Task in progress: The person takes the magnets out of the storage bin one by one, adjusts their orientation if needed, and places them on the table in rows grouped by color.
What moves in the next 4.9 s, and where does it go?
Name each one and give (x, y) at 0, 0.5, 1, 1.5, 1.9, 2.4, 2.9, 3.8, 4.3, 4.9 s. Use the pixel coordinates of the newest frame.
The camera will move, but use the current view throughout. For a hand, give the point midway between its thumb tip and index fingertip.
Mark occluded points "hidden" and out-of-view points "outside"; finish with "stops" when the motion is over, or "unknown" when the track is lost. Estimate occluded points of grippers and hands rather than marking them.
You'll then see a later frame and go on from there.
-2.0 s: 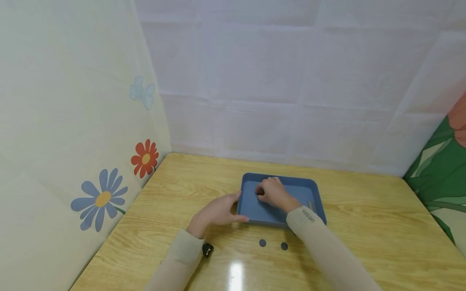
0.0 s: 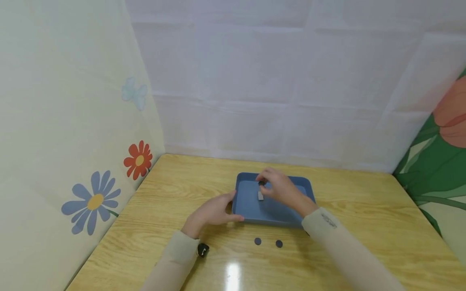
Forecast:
black round magnet: (262, 183) (274, 187) (293, 194) (308, 202) (309, 213) (304, 231) (301, 240) (299, 245) stops
right hand: (250, 185) (262, 190) (281, 197) (294, 203) (297, 214) (292, 233) (290, 241) (287, 247) (289, 243) (293, 219)

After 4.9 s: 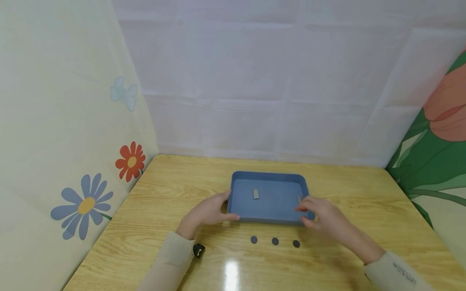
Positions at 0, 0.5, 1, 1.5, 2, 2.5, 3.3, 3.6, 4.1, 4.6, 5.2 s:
silver rectangular magnet: (300, 200) (300, 200) (300, 200) hidden hidden hidden (283, 202) (284, 201) (284, 202) (279, 198) (273, 201)
right hand: (289, 216) (293, 202) (291, 200) (290, 202) (289, 204) (277, 202) (271, 203) (273, 203) (277, 202) (271, 200) (265, 203)

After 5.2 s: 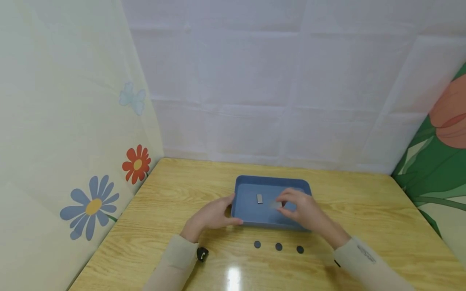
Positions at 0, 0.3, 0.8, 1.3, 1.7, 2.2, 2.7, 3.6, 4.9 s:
silver rectangular magnet: (276, 205) (271, 214) (266, 231) (261, 255) (261, 261) (262, 269) stops
right hand: (268, 207) (264, 217) (259, 235) (253, 257) (253, 264) (253, 273) (253, 271) (252, 270) (258, 206)

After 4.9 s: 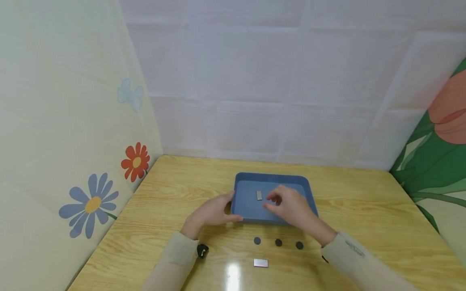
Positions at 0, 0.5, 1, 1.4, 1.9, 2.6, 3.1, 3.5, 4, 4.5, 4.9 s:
silver rectangular magnet: (259, 195) (259, 195) (259, 195) (258, 194) (257, 195) (263, 191) (276, 192) (282, 202) (291, 220) (298, 244) (300, 261)
right hand: (257, 204) (258, 197) (255, 196) (252, 202) (253, 203) (259, 195) (273, 196) (280, 205) (290, 222) (296, 246) (296, 263)

